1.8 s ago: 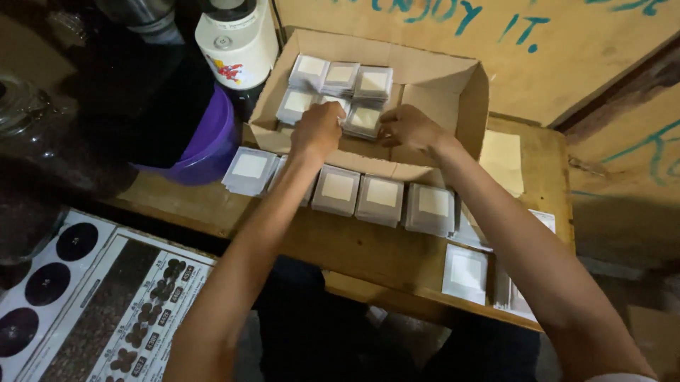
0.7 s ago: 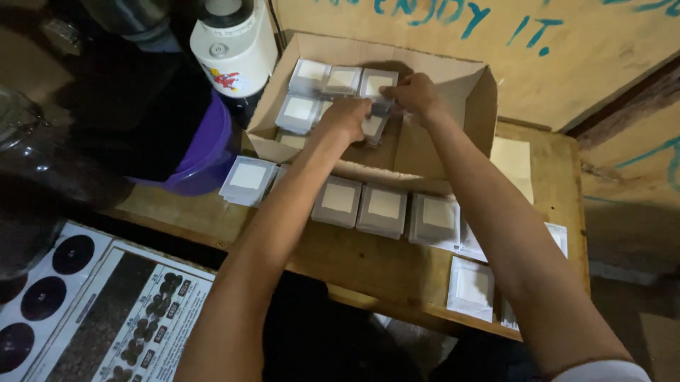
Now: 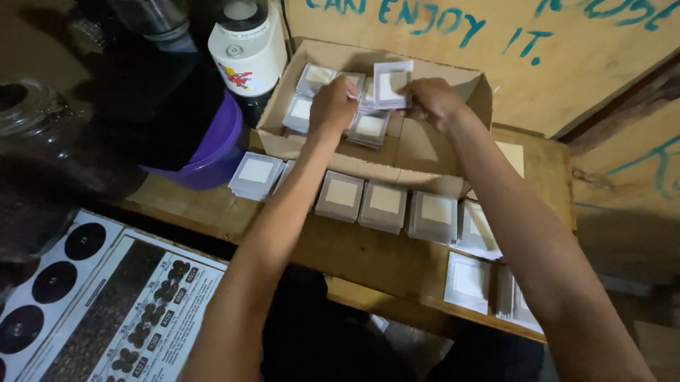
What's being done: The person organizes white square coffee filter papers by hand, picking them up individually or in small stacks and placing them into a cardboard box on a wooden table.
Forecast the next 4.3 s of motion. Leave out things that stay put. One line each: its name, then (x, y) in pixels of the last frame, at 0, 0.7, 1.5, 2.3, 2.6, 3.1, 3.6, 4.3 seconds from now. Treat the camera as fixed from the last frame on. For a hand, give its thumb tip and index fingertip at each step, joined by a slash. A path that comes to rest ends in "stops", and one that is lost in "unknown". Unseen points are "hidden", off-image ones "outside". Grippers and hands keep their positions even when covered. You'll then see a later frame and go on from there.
white square coffee filter packet: (393, 85) (393, 198) (374, 250) (357, 247) (358, 261) (365, 259) (370, 246) (366, 245)
left hand: (352, 99)/(355, 96) (374, 192)/(370, 185) (370, 232)/(372, 235) (345, 218)/(355, 227) (370, 226)/(373, 225) (374, 231)/(366, 234) (382, 237)/(366, 239) (367, 228)/(363, 230)
right hand: (401, 93)/(403, 92) (385, 187)/(388, 180) (375, 227)/(379, 233) (390, 231)/(383, 219) (371, 244)/(368, 239) (370, 243)/(380, 239) (397, 231)/(391, 241) (365, 240)/(369, 246)

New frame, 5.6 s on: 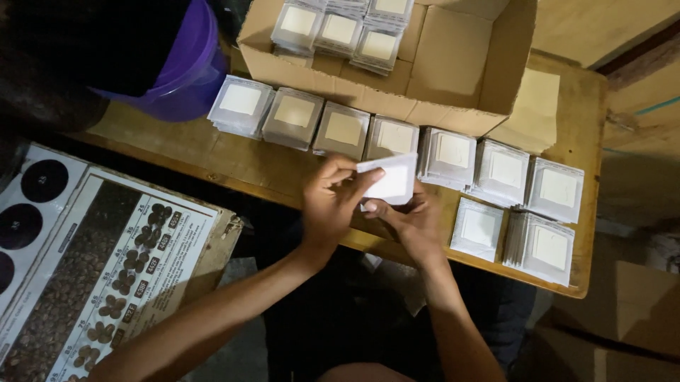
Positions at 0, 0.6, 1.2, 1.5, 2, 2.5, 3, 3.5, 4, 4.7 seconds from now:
white square coffee filter packet: (388, 179) (382, 177) (372, 171) (388, 181) (416, 178) (410, 200) (396, 186) (399, 186) (398, 202) (399, 206)
left hand: (384, 177)/(365, 176) (383, 169)/(365, 164) (369, 161)/(343, 140) (386, 175)/(356, 154) (399, 205)/(385, 163) (399, 185)/(390, 163) (376, 170)/(388, 174) (398, 180)/(382, 186) (400, 189)/(395, 184) (394, 186)/(392, 184)
right hand: (371, 203)/(383, 183) (410, 173)/(394, 194) (396, 178)/(384, 192) (389, 180)/(390, 184) (424, 174)/(418, 180) (404, 207)/(412, 170) (403, 189)/(411, 196) (421, 182)/(410, 183) (426, 191)/(418, 189) (413, 189)/(412, 189)

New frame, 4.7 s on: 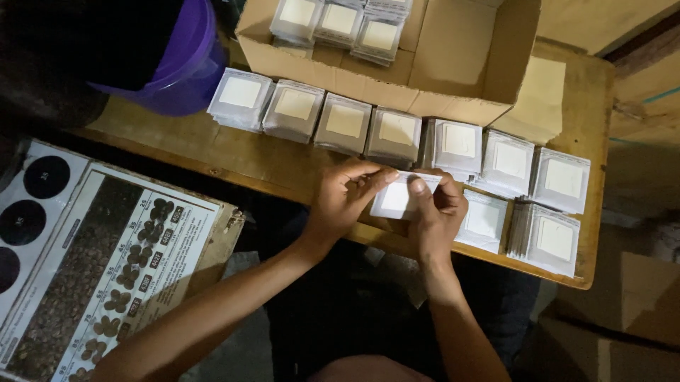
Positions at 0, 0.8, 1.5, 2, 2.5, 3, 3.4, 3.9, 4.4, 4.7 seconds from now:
white square coffee filter packet: (402, 196) (400, 159) (409, 161) (412, 165) (420, 204) (470, 229) (507, 234) (520, 230) stops
left hand: (396, 176)/(394, 174) (389, 173)/(364, 127) (398, 178)/(378, 132) (397, 174)/(381, 136) (414, 192)/(399, 154) (456, 232)/(444, 197) (499, 234)/(482, 208) (509, 219)/(498, 204) (492, 228)/(492, 216) (494, 227)/(493, 211)
right hand: (415, 180)/(414, 179) (384, 181)/(400, 166) (411, 174)/(409, 170) (401, 181)/(409, 170) (413, 218)/(416, 213) (471, 252)/(478, 236) (500, 288)/(527, 258) (497, 286)/(525, 258) (484, 284)/(511, 251) (482, 284)/(507, 252)

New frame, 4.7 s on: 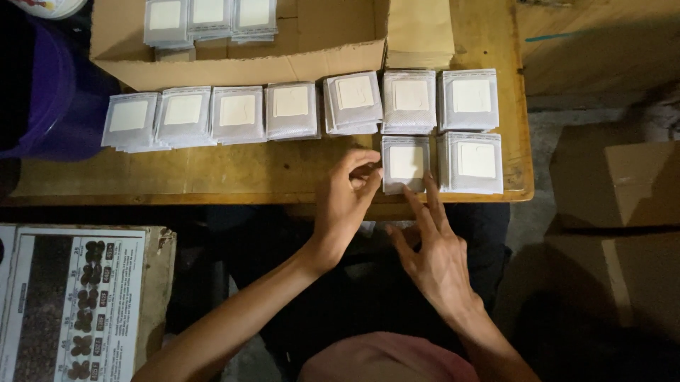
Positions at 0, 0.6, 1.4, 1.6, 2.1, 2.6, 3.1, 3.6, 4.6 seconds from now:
left hand: (380, 170)/(378, 154) (386, 175)/(381, 158) (391, 194)/(402, 176) (389, 195)/(394, 161) (388, 200)/(387, 153) (392, 197)/(392, 167) (385, 183)/(380, 162) (221, 21)/(218, 1) outside
right hand: (389, 228)/(403, 190) (386, 228)/(402, 188) (387, 230)/(402, 190) (389, 231)/(404, 190) (388, 231)/(403, 191) (384, 230)/(402, 187) (390, 236)/(399, 192) (386, 105)/(368, 74) outside

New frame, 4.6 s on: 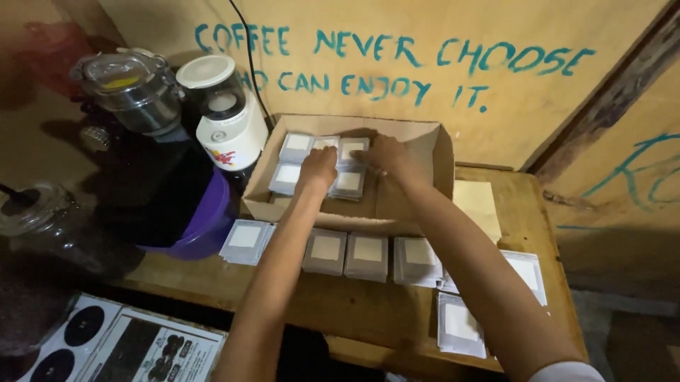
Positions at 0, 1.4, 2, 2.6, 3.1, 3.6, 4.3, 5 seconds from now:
white square coffee filter packet: (354, 150) (387, 232) (347, 289) (361, 296) (363, 307) (357, 314) (361, 311) (361, 309)
left hand: (330, 172)/(332, 159) (369, 242)/(365, 229) (332, 283)/(313, 263) (356, 292)/(346, 282) (359, 302)/(349, 294) (353, 299)/(352, 293) (360, 298)/(352, 296) (350, 293)/(357, 294)
right hand: (355, 157)/(372, 167) (391, 227)/(396, 223) (353, 299)/(364, 293) (372, 288)/(372, 291) (370, 292)/(368, 291) (361, 299)/(360, 296) (376, 290)/(370, 291) (385, 284)/(373, 293)

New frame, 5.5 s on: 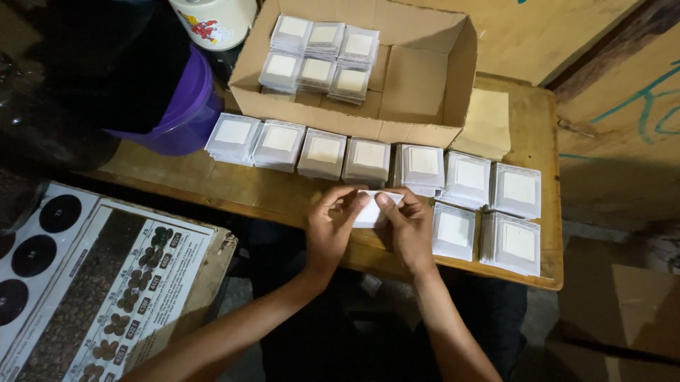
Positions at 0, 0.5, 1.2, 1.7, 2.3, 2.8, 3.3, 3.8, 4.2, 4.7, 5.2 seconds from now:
white square coffee filter packet: (373, 209) (360, 200) (372, 182) (370, 190) (372, 194) (357, 195) (364, 191) (364, 186) (364, 175) (379, 178) (384, 189)
left hand: (367, 197)/(364, 190) (348, 190)/(345, 187) (361, 198)/(350, 181) (347, 192)/(347, 187) (347, 195)/(350, 185) (355, 195)/(337, 178) (359, 199)/(331, 175) (368, 201)/(337, 177) (368, 204)/(336, 168) (366, 203)/(340, 166) (358, 202)/(345, 176)
right hand: (380, 193)/(376, 193) (351, 216)/(360, 200) (373, 197)/(373, 195) (398, 189)/(376, 192) (374, 196)/(393, 187) (376, 198)/(378, 193) (380, 194)/(396, 183) (388, 191)/(393, 180) (377, 196)/(395, 176) (386, 194)/(403, 175) (383, 201)/(392, 180)

